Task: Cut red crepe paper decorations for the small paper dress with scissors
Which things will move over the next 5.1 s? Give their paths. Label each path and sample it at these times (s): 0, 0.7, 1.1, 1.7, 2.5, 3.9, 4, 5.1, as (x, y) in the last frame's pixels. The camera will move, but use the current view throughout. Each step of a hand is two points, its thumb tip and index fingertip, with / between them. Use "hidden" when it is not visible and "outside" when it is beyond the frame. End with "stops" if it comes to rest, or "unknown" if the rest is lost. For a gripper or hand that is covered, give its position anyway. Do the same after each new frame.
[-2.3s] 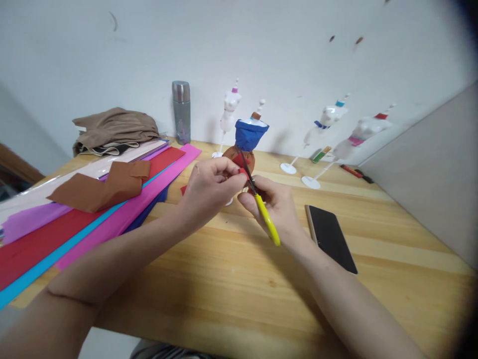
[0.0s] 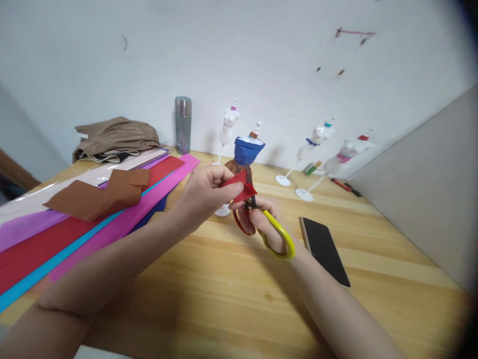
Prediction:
scissors with yellow and red handles: (255, 207) (249, 212) (251, 208) (251, 206) (253, 206) (256, 216) (255, 217) (254, 208)
small red crepe paper piece: (241, 186) (232, 191) (234, 186) stops
left hand: (244, 189)/(235, 193) (250, 185)/(228, 195) (237, 194)/(229, 194) (236, 196)/(230, 195) (238, 186)/(234, 194) unknown
right hand: (249, 210)/(235, 216) (228, 212)/(233, 217) (232, 209)/(233, 215) (242, 211)/(231, 214) (247, 211)/(232, 216) (233, 217)/(243, 222) (232, 218)/(244, 221) (248, 214)/(235, 220)

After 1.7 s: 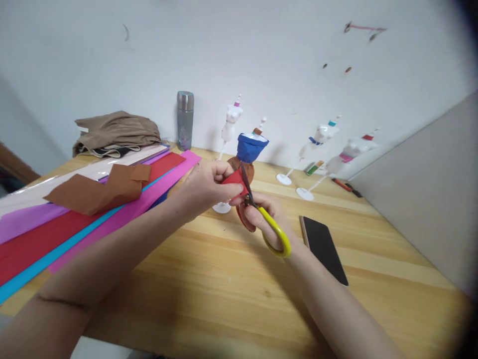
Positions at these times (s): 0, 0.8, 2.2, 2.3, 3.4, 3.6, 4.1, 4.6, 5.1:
scissors with yellow and red handles: (252, 203) (254, 203) (257, 213) (257, 214) (255, 205) stops
left hand: (238, 193)/(232, 191) (240, 183)/(236, 191) unknown
right hand: (244, 207)/(232, 210) (248, 208)/(233, 213) (234, 214)/(244, 219) (233, 214)/(245, 218) (250, 211)/(236, 217) stops

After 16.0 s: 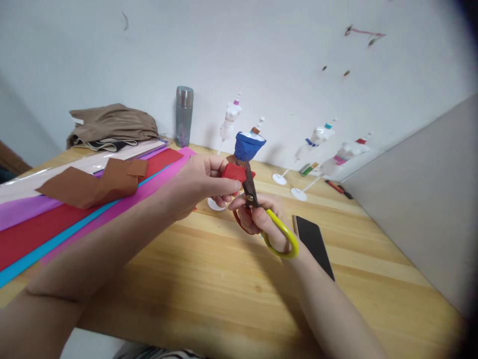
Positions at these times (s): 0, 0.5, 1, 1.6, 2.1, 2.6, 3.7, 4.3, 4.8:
left hand: (242, 189)/(236, 187) (241, 189)/(237, 187) (242, 191)/(233, 186) (248, 178)/(238, 190) (240, 179)/(234, 187) (237, 179)/(231, 189) (240, 182)/(233, 191) (240, 183)/(232, 193) (238, 185)/(230, 195)

